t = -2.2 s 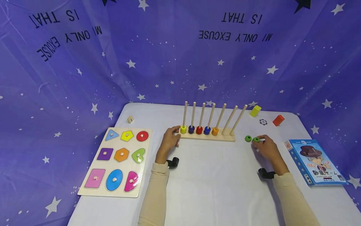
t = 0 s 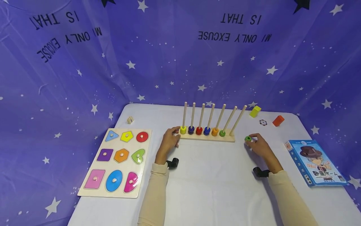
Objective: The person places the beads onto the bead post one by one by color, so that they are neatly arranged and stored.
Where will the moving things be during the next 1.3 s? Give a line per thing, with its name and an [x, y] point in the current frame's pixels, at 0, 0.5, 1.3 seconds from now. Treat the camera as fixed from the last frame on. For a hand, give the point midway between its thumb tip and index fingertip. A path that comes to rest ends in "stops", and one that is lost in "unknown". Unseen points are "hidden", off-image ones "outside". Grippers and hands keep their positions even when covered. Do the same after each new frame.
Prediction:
green wooden bead: [248, 139] [252, 127] [237, 105]
right hand: [248, 139] [252, 126] [236, 105]

